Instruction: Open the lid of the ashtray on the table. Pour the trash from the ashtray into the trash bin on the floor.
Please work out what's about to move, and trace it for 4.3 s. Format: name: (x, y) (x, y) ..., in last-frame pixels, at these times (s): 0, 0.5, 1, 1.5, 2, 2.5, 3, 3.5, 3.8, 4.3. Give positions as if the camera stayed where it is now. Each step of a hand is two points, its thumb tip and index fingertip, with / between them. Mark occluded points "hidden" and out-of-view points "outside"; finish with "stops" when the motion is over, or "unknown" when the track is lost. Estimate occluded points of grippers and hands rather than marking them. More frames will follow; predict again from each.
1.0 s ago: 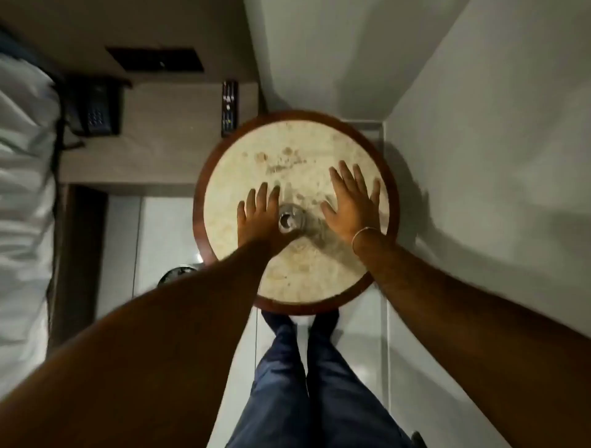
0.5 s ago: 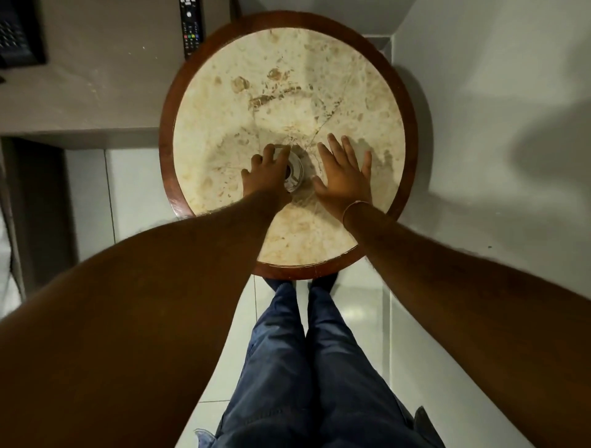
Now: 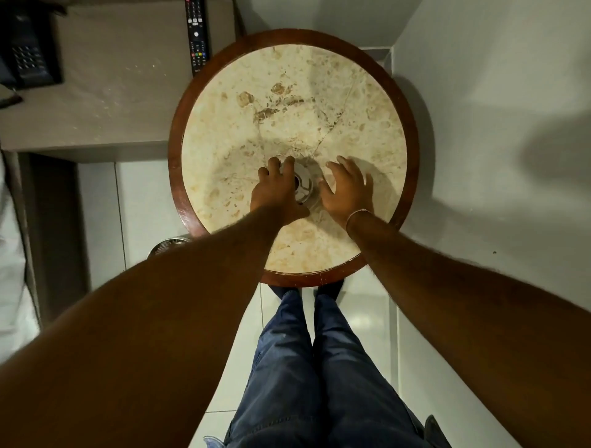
ring-shaped steel ashtray lid: (296, 183) (334, 154) (329, 151) (222, 165) (138, 321) (140, 371) (145, 375) (151, 371) (152, 363) (114, 332)
round steel ashtray bowl: (300, 184) (343, 157) (336, 156) (298, 170) (161, 258) (121, 310) (133, 307) (119, 313) (123, 312) (136, 273)
left hand: (307, 212)/(287, 159) (342, 191)/(327, 125) (342, 184)/(316, 128) (276, 176)/(201, 124) (200, 296)/(147, 286) (192, 334)/(156, 338) (194, 336)/(160, 344) (198, 333)/(166, 341) (199, 328)/(166, 336) (177, 293)/(136, 292)
right hand: (323, 181)/(330, 165) (346, 132)/(313, 143) (335, 128)/(310, 144) (313, 128)/(281, 163) (185, 204)/(176, 237) (123, 273)/(144, 272) (141, 296)/(146, 273) (143, 302)/(138, 276) (149, 301)/(142, 279) (148, 231)/(158, 242)

